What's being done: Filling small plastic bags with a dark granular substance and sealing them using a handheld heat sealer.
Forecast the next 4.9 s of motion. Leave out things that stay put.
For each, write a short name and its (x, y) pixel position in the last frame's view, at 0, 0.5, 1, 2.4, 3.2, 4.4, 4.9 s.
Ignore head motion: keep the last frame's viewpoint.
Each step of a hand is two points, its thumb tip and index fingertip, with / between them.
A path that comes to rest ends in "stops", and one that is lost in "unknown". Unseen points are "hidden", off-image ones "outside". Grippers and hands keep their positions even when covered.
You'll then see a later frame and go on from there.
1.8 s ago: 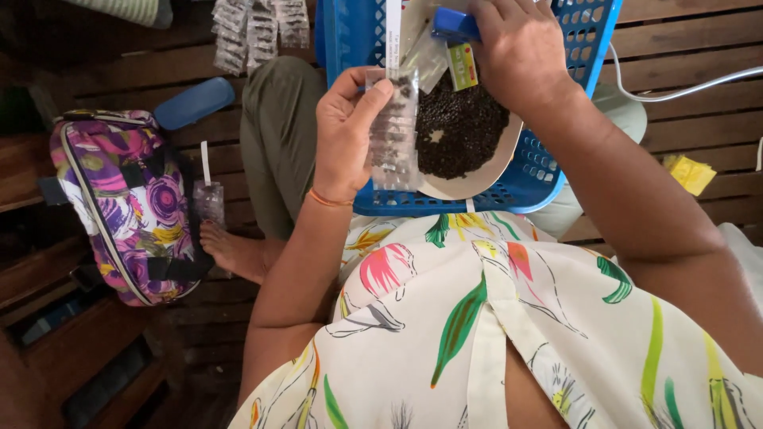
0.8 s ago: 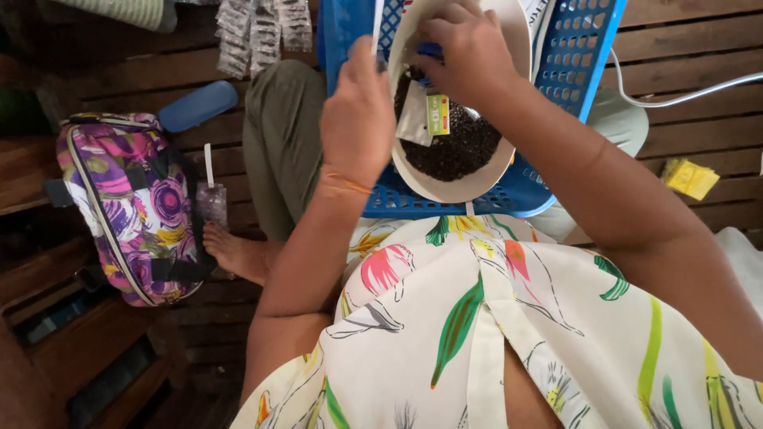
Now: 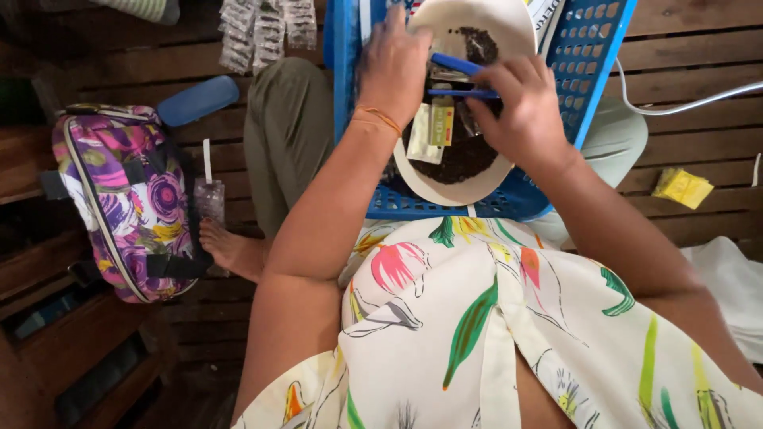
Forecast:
blue stapler: (460, 77) (477, 76) stops
white strip of stapled packets: (364, 48) (361, 56) (381, 98) stops
small clear plastic bag: hidden (469, 117) (472, 119) (473, 121) (470, 122) (471, 147) (480, 120)
left hand: (416, 45)/(416, 43) (405, 46)/(408, 46) (436, 56)/(439, 39) (471, 113)/(464, 50) (478, 119)/(461, 48) (477, 141)/(495, 79) (497, 140)/(499, 94)
right hand: (477, 102)/(476, 77) (475, 142)/(475, 125) (481, 136)/(484, 118) (482, 135)/(480, 130) (485, 133)/(508, 90) (485, 157)/(485, 145) (497, 125)/(473, 127)

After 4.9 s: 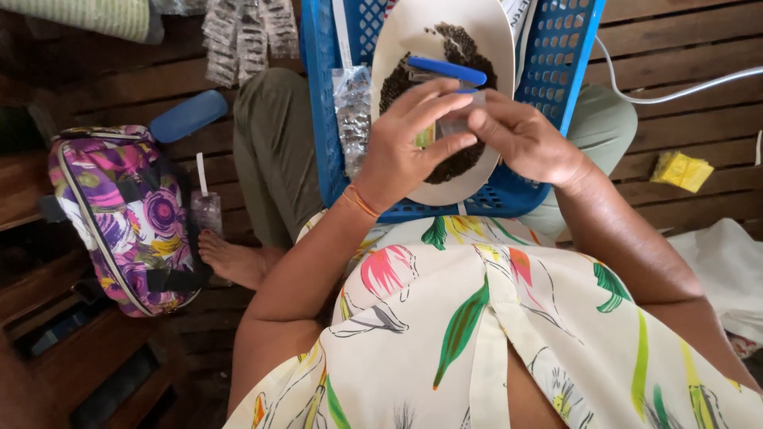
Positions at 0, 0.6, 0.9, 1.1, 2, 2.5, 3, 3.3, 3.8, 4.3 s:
blue stapler: (447, 75) (447, 75) (447, 70) (448, 46) (443, 55) stops
small clear plastic bag: (454, 119) (399, 70) (399, 69) (397, 63) (443, 106) (448, 114) (417, 86) (419, 90) (449, 104) (428, 91)
green and yellow staple box: (423, 136) (423, 136) (418, 114) (399, 64) (395, 71) stops
stack of empty clear bags: (407, 148) (407, 148) (402, 121) (414, 89) hidden hidden hidden hidden hidden hidden
left hand: (472, 138)/(469, 92) (395, 82)/(394, 65) (389, 82)/(387, 61) (390, 85)/(389, 67) (433, 113)/(434, 91) (444, 120)/(448, 102) (391, 94)/(399, 75) (400, 98)/(405, 78) (435, 111)/(439, 94) (407, 96)/(415, 80)
right hand: (471, 122)/(449, 126) (456, 155)/(441, 151) (432, 174)/(409, 162) (436, 148)/(415, 121) (479, 96)/(476, 95) (465, 111)/(460, 105) (443, 172)/(435, 153) (442, 161)/(441, 157) (474, 102)/(475, 96) (483, 104)/(489, 101)

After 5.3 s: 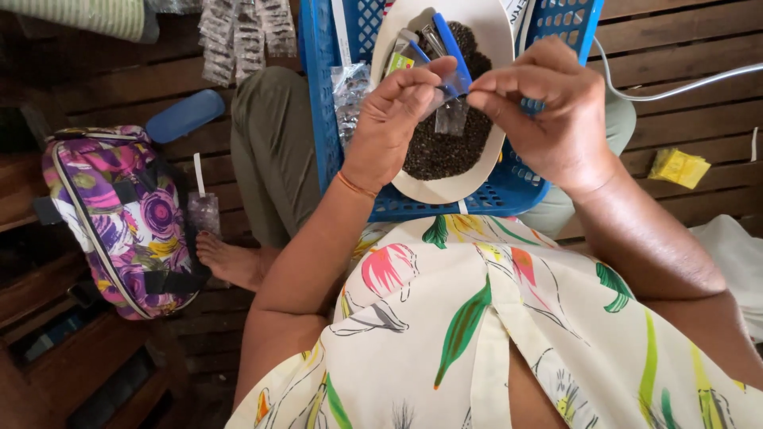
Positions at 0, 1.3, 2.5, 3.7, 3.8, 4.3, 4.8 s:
small clear plastic bag: (441, 93) (424, 85) (444, 91) (440, 90) (453, 85) (462, 83) (461, 92)
left hand: (428, 95)/(437, 85) (406, 86)/(410, 69) (422, 92)/(429, 80) (455, 90)/(451, 62) (448, 88)/(438, 49) (453, 98)/(462, 95) (451, 95)/(457, 84)
right hand: (474, 96)/(482, 91) (440, 161)/(433, 153) (495, 62)/(489, 51) (457, 101)/(454, 62) (471, 85)/(459, 63) (493, 68)/(469, 66) (487, 77)/(468, 64)

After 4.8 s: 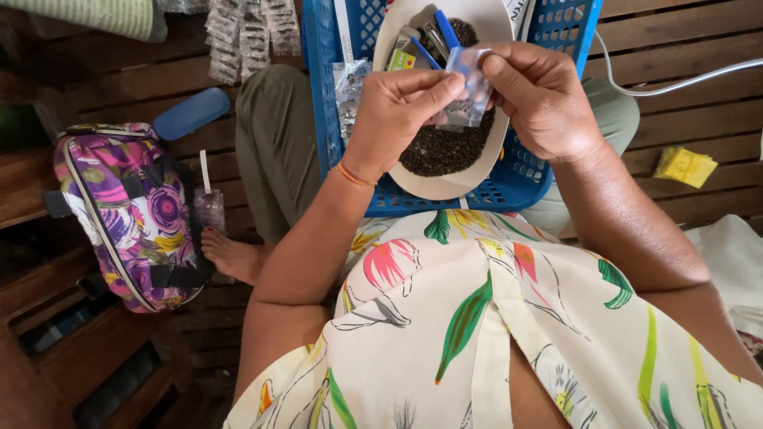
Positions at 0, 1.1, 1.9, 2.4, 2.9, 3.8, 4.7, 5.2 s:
white strip of stapled packets: (349, 99) (349, 99) (349, 99) (349, 99) (349, 99) (349, 99) (355, 125) (384, 117)
small clear plastic bag: (465, 87) (451, 107) (464, 110) (464, 131) (463, 135) (435, 132) (454, 137) (410, 161)
left hand: (455, 90)/(461, 79) (444, 87)/(450, 86) (458, 98)/(465, 86) (457, 125)/(459, 129) (454, 127)/(461, 117) (431, 122)/(432, 123) (357, 35)/(354, 32) (391, 66)/(385, 63)
right hand: (491, 72)/(472, 58) (478, 102)/(472, 92) (473, 94)/(474, 90) (477, 118)/(477, 125) (477, 123)/(475, 130) (489, 128)/(487, 131) (471, 134)/(468, 133) (421, 164)/(421, 158)

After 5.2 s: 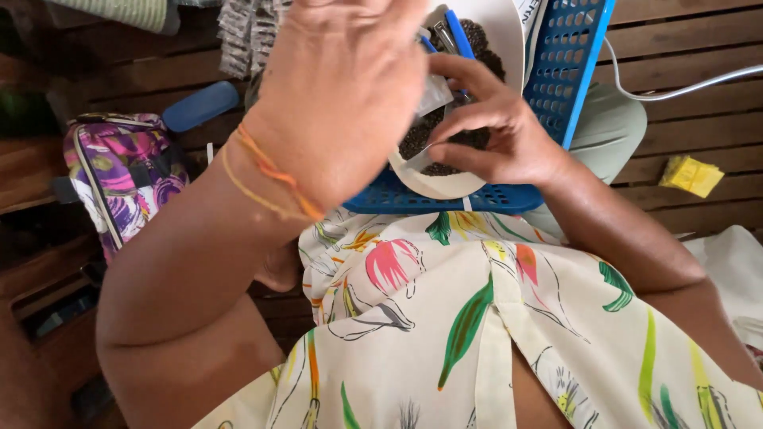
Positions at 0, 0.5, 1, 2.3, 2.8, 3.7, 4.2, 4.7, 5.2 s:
blue stapler: (451, 39) (451, 39) (451, 39) (451, 39) (451, 39) (467, 45) (516, 34) (518, 39) (524, 42)
white strip of stapled packets: (401, 112) (472, 94) (480, 108) (492, 114) (488, 105) (419, 82) (429, 83) (454, 96) (471, 117)
small clear plastic bag: (422, 158) (455, 120) (473, 97) (488, 107) (479, 98) (417, 71) (428, 74) (453, 89) (472, 107)
left hand: (409, 61)/(404, 58) (462, 54)/(464, 30) (464, 91)/(478, 78) (484, 100)/(481, 119) (475, 105)/(480, 95) (400, 77)/(405, 66) (413, 75)/(417, 67) (441, 92)/(443, 82) (461, 109)/(464, 103)
right hand: (433, 161)/(434, 156) (470, 122)/(472, 120) (498, 95)/(499, 98) (499, 98)/(505, 101) (498, 88)/(501, 95) (470, 74)/(483, 33) (543, 37)/outside outside (535, 6)/outside

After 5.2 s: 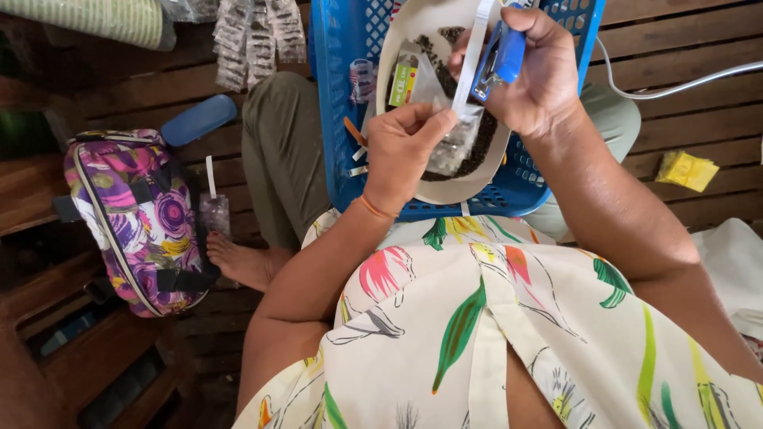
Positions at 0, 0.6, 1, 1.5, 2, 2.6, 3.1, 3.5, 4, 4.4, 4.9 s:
blue stapler: (501, 57) (506, 52) (503, 56) (500, 57) (498, 61) (493, 63) (496, 81) (466, 96) (472, 105) (490, 123) (508, 105)
white strip of stapled packets: (454, 129) (473, 130) (474, 132) (471, 132) (468, 144) (467, 149) (374, 108) (373, 141) (360, 85) stops
small clear plastic bag: (459, 117) (473, 112) (472, 113) (471, 113) (473, 121) (475, 128) hidden hidden hidden hidden hidden
small clear plastic bag: (455, 122) (455, 122) (455, 122) (455, 122) (455, 122) (455, 122) (455, 122) (455, 122) (436, 136) (446, 125) (450, 91)
left hand: (448, 119)/(451, 114) (466, 114)/(467, 110) (466, 116)/(470, 109) (464, 116)/(468, 107) (471, 108)/(486, 116) (468, 120)/(475, 134) (373, 42)/(368, 32) (381, 18)/(391, 0) (430, 152)/(418, 147) (433, 138)/(425, 135) (435, 80)/(447, 79)
right hand: (515, 19)/(480, 12) (502, 40)/(485, 8) (497, 41)/(484, 9) (496, 41)/(482, 11) (498, 39)/(470, 2) (487, 50)/(464, 11) (464, 70)/(481, 67) (463, 112)/(465, 84) (460, 121)/(461, 98) (463, 131)/(469, 112) (476, 97)/(503, 74)

